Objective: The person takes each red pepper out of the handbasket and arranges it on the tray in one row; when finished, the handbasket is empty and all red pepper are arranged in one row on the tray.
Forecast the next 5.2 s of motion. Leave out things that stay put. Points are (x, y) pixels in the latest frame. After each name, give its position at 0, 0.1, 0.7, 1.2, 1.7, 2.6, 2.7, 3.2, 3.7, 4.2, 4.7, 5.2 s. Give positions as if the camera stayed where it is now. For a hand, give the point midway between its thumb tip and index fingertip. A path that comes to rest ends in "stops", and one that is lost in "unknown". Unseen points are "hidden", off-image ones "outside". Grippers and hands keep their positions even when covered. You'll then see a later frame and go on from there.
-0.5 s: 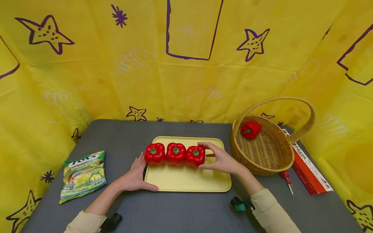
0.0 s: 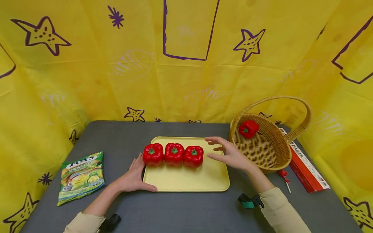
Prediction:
right hand: (205, 149) (208, 147) (228, 141) (238, 139) (243, 134) (249, 128) (250, 127) (247, 128) (246, 129) (247, 129) (247, 129) (245, 133)

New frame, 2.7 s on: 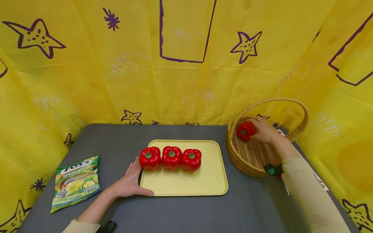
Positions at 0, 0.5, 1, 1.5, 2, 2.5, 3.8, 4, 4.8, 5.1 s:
red bell pepper: (246, 131) (245, 131) (244, 131) (244, 131) (245, 133) (245, 136) (240, 142) (236, 143) (222, 152) (218, 156)
right hand: (247, 129) (245, 130) (244, 131) (245, 131) (245, 131) (243, 135) (240, 140) (236, 142) (222, 153) (218, 157)

